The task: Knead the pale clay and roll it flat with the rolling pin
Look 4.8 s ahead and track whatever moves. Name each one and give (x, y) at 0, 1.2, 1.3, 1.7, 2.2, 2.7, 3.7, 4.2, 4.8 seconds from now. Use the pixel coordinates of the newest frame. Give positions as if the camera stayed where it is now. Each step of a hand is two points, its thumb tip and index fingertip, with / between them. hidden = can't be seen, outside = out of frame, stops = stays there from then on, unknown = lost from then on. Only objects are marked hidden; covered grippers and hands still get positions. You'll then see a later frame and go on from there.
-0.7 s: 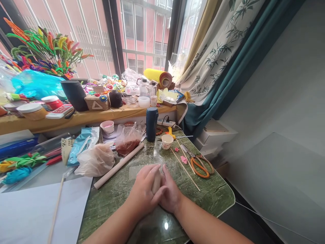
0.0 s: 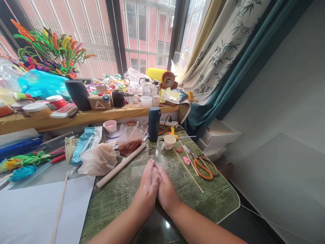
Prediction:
left hand: (156, 177)/(154, 160) (156, 182)/(153, 162) (151, 176)/(150, 161) (156, 183)/(152, 164) (154, 173)/(157, 168) (148, 176)/(146, 169) (153, 183)/(149, 163) (158, 179)/(153, 161) (152, 185)/(148, 165)
right hand: (155, 170)/(152, 161) (160, 181)/(159, 160) (160, 185)/(158, 161) (165, 172)/(154, 162) (154, 174)/(150, 163) (155, 174)/(151, 166) (158, 170)/(153, 159) (157, 171)/(154, 159) (161, 181)/(161, 163)

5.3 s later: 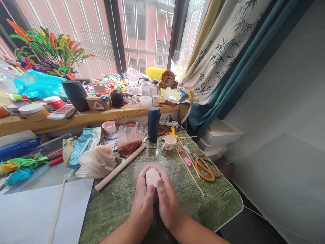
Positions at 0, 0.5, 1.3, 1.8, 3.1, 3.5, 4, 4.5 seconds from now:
pale clay lump: (153, 180) (155, 183) (154, 184) (162, 173) (160, 181) (168, 180) (164, 173) (164, 177)
left hand: (152, 182)/(149, 167) (154, 181)/(155, 170) (160, 187)/(156, 168) (145, 169)/(148, 165) (159, 181)/(157, 169) (147, 174)/(150, 166) (145, 169)/(148, 164) (167, 193)/(157, 166)
right hand: (160, 177)/(154, 166) (157, 179)/(154, 168) (168, 174)/(160, 163) (157, 184)/(157, 163) (167, 188)/(164, 162) (168, 177)/(162, 166) (158, 184)/(158, 165) (173, 168)/(168, 161)

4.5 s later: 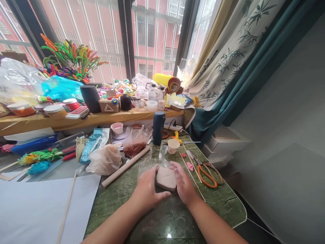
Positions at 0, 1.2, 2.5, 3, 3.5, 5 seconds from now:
pale clay lump: (166, 179) (165, 190) stops
pale rolling pin: (126, 166) (131, 163) (172, 169) (170, 170) (171, 168) (183, 158)
left hand: (168, 195)/(160, 167) (134, 163)/(136, 159) (171, 216)/(168, 178) (171, 216)/(170, 178) (171, 215)/(167, 173) (165, 215)/(166, 177)
right hand: (175, 171)/(171, 164) (173, 169)/(169, 174) (160, 167)/(168, 178) (160, 168)/(168, 178) (164, 166)/(172, 177) (166, 159)/(174, 171)

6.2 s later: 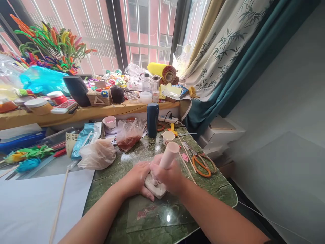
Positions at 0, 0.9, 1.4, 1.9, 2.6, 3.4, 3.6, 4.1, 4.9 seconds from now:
pale clay lump: (155, 185) (157, 188) (158, 187) (158, 183) (158, 184) (157, 188) (158, 186) (158, 187) (162, 187)
pale rolling pin: (164, 163) (167, 164) (171, 163) (172, 161) (173, 157) (165, 163) (171, 157) (167, 160) (173, 164)
left hand: (154, 207)/(159, 169) (155, 208)/(162, 172) (155, 207)/(162, 173) (155, 206)/(162, 172) (155, 207)/(160, 173) (156, 209)/(162, 174) (155, 208)/(161, 172) (155, 209)/(161, 172) (161, 206)/(171, 176)
right hand: (151, 168)/(158, 174) (152, 167)/(160, 174) (160, 163)/(167, 171) unknown

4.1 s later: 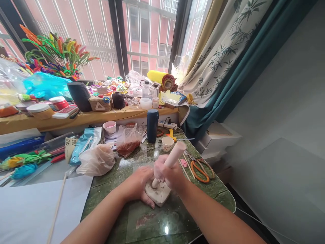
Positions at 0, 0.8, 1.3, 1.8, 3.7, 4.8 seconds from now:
pale clay lump: (158, 192) (163, 192) (163, 193) (159, 184) (145, 180) (153, 184)
pale rolling pin: (168, 164) (173, 169) (173, 168) (173, 168) (167, 175) (167, 175)
left hand: (155, 215)/(161, 177) (162, 212)/(172, 181) (160, 213)/(170, 184) (164, 201)/(162, 172) (143, 177)/(143, 165) (149, 188)/(150, 168)
right hand: (158, 163)/(165, 169) (166, 168)/(164, 167) (167, 167)/(165, 165) (167, 167)/(165, 164) (157, 185)/(158, 164) (163, 170)/(155, 167)

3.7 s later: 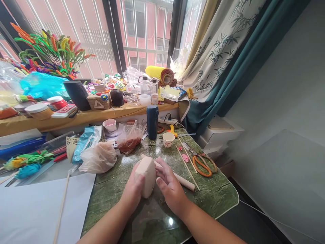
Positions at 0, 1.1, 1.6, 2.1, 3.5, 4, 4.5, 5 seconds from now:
pale clay lump: (146, 176) (154, 179) (155, 180) (159, 176) (154, 180) (153, 182) (152, 185) (154, 182)
left hand: (144, 173)/(144, 161) (150, 184)/(151, 164) (146, 168)/(150, 165) (148, 172)/(152, 159) (144, 167)/(148, 161) (145, 169)/(148, 171) (150, 170)/(151, 176) (157, 175)/(157, 169)
right hand: (159, 180)/(159, 160) (164, 166)/(156, 163) (164, 165)/(154, 164) (167, 163)/(160, 162) (162, 174)/(159, 165) (159, 170)/(156, 168) (156, 173)/(154, 175) (163, 168)/(159, 164)

